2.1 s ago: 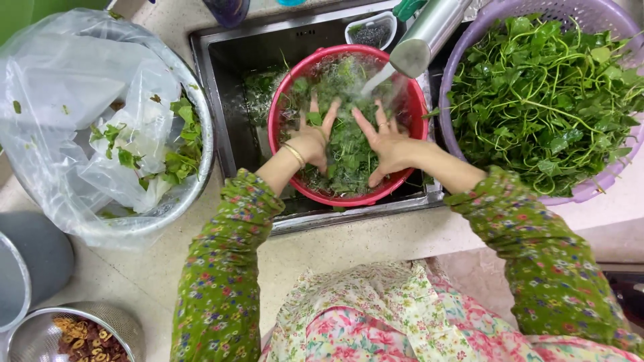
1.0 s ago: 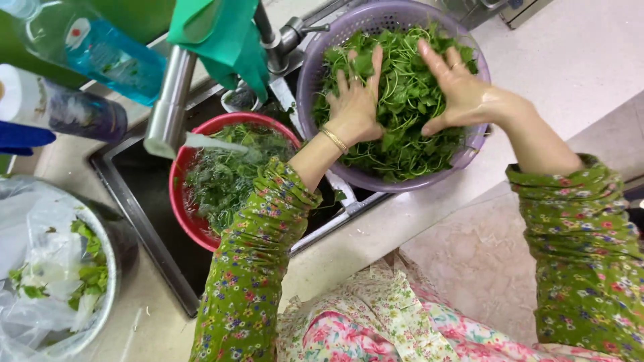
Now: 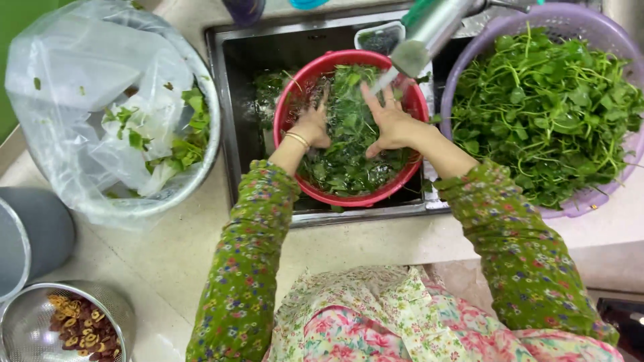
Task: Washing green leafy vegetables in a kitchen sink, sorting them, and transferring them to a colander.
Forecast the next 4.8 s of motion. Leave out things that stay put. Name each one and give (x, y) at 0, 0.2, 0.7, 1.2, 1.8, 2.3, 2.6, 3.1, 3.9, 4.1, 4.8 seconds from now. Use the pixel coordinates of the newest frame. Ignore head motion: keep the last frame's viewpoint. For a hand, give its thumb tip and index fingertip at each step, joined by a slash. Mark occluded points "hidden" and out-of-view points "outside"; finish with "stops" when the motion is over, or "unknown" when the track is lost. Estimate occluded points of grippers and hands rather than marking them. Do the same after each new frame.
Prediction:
bunch of leafy greens: (350, 126) (349, 115) (379, 112) (356, 117) (380, 98) (355, 104) (379, 104) (354, 122) (357, 123) (350, 116) (499, 27)
left hand: (321, 140)/(323, 94) (335, 145)/(331, 136) (331, 137)/(346, 102) (340, 157)/(338, 140) (334, 121)/(347, 93) (341, 140)/(337, 130) (352, 126)/(358, 97) (332, 131)/(339, 105) (327, 162)/(347, 99) (323, 138)/(324, 128) (466, 83)/(465, 1)
right hand: (368, 157)/(360, 84) (377, 137)/(366, 95) (406, 126)/(405, 92) (385, 148)/(377, 135) (394, 117)/(395, 80) (363, 140)/(365, 127) (388, 116)/(391, 86) (374, 134)/(373, 124) (384, 162)/(370, 100) (381, 143)/(378, 140) (502, 48)/(501, 18)

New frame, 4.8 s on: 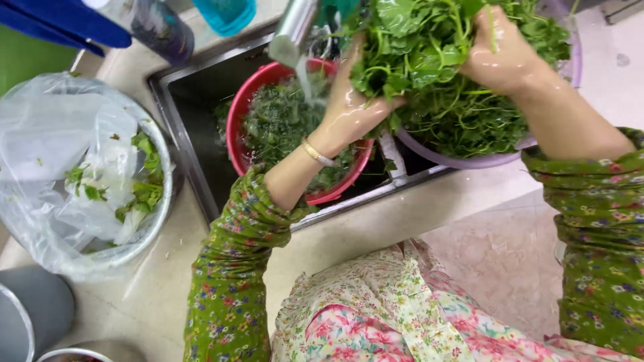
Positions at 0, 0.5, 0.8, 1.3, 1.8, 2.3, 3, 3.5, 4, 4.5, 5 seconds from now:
bunch of leafy greens: (415, 45) (485, 73) (479, 68) (459, 61) hidden hidden hidden hidden hidden hidden hidden
bunch of leafy greens: hidden hidden hidden hidden (321, 149) (329, 122) (325, 133) (325, 149) (332, 130) (328, 148) (323, 130)
left hand: (401, 102)/(376, 30) (456, 136)/(462, 44) (450, 129)/(443, 46) (386, 101)/(399, 73) (303, 172)/(292, 140) (323, 141)/(320, 124) (317, 151)/(312, 147) (295, 176)/(301, 132) (319, 150)/(317, 139) (309, 166)/(306, 114) (315, 149)/(305, 127)
right hand: (425, 60)/(417, 33) (484, 129)/(497, 69) (488, 125)/(506, 69) (510, 61)/(522, 49) (354, 168)/(351, 156) (347, 137)/(337, 95) (341, 146)/(344, 139) (360, 174)/(337, 129) (351, 140)/(333, 107) (353, 170)/(334, 114) (336, 141)/(327, 104)

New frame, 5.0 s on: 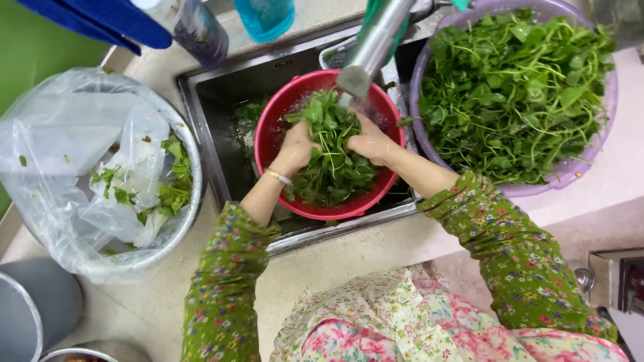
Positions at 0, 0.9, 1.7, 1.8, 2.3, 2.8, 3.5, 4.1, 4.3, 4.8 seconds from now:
bunch of leafy greens: (330, 131) (512, 83) hidden hidden hidden hidden hidden hidden hidden hidden
bunch of leafy greens: hidden hidden (335, 152) (335, 152) (335, 152) (328, 133) (336, 134) (333, 128) (333, 143) (326, 117)
left hand: (320, 149)/(312, 126) (473, 108)/(511, 41) (317, 129)/(333, 95) (308, 139)/(306, 93) (327, 171)/(323, 165) (330, 160)/(327, 133) (328, 179)/(328, 175) (312, 155)/(317, 123) (310, 158)/(315, 115) (334, 131)/(320, 109)
right hand: (343, 143)/(337, 105) (517, 131)/(548, 46) (481, 8)/outside (469, 12)/(473, 4) (368, 169)/(336, 112) (353, 141)/(336, 124) (358, 169)/(360, 163) (360, 152)/(340, 114) (360, 156)/(366, 146) (343, 134)/(335, 118)

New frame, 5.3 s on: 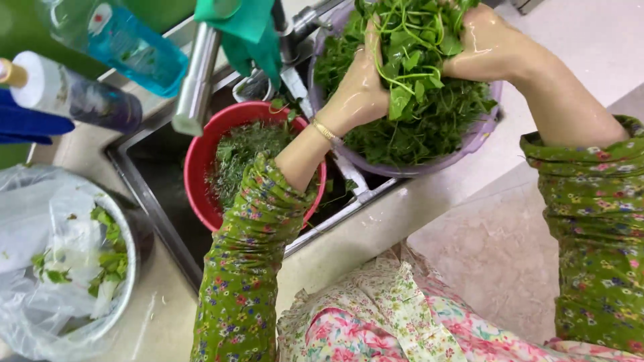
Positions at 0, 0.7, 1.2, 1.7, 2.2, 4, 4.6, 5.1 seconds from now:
red plastic basin: (256, 173) (256, 173) (256, 173) (259, 164) (272, 176) (252, 171) stops
bunch of leafy greens: (415, 50) (415, 68) (362, 77) hidden hidden hidden hidden hidden
bunch of leafy greens: hidden hidden hidden (266, 172) (299, 161) (295, 166) (283, 170) (291, 169)
left hand: (416, 79)/(391, 13) (390, 116)/(393, 52) (315, 112)/(316, 93) (238, 198)/(234, 177) (268, 190)/(260, 179) (293, 186)/(288, 175) (267, 195)/(264, 153) (286, 177)/(280, 173)
right hand: (429, 66)/(420, 20) (430, 108)/(428, 57) (400, 79)/(403, 44) (280, 186)/(271, 125) (304, 194)/(292, 186) (299, 174)/(294, 157) (300, 175)/(277, 148) (302, 169)/(295, 161)

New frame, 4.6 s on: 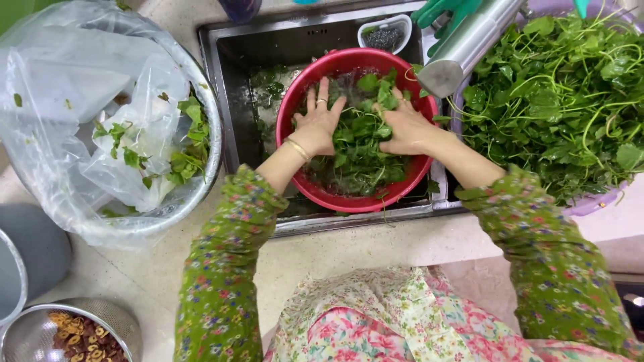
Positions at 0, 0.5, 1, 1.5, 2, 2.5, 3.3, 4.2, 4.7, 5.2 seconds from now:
red plastic basin: (357, 130) (357, 130) (357, 130) (357, 130) (357, 130) (357, 130) (353, 120) (335, 101) stops
bunch of leafy greens: (360, 131) (352, 130) (539, 59) (580, 86) (595, 75) (588, 61) hidden hidden hidden hidden
bunch of leafy greens: hidden hidden hidden hidden hidden hidden (353, 126) (356, 121) (363, 110) (355, 116)
left hand: (333, 149)/(347, 103) (343, 135)/(338, 128) (493, 94)/(517, 19) (535, 134)/(615, 52) (584, 120)/outside (574, 87)/(610, 49) (315, 155)/(316, 128) (335, 134)/(332, 114) (333, 130)/(331, 95) (345, 164)/(337, 149)
right hand: (377, 143)/(366, 104) (365, 134)/(359, 123) (571, 85)/(571, 22) (552, 122)/(573, 74) (543, 130)/(566, 78) outside (349, 165)/(353, 146) (375, 140)/(367, 107) (388, 128)/(387, 106) (388, 151)/(381, 139)

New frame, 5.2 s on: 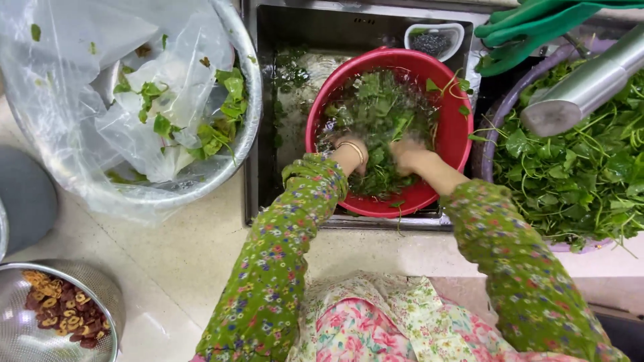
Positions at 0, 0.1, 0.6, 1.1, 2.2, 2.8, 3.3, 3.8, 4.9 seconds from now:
bunch of leafy greens: (379, 131) (375, 131) (393, 137) (376, 141) (373, 131) outside (638, 128) outside outside
left hand: (363, 179)/(354, 161) (358, 172)/(351, 160) (359, 147)/(375, 118) (360, 143)/(356, 121) (361, 146)/(361, 111) (639, 162)/outside (590, 173)/outside (584, 152)/outside (360, 125)/(352, 103)
right hand: (408, 173)/(401, 158) (397, 173)/(396, 166) (414, 151)/(407, 128) (395, 149)/(396, 142) (387, 142)/(383, 105) outside (603, 164)/outside outside outside

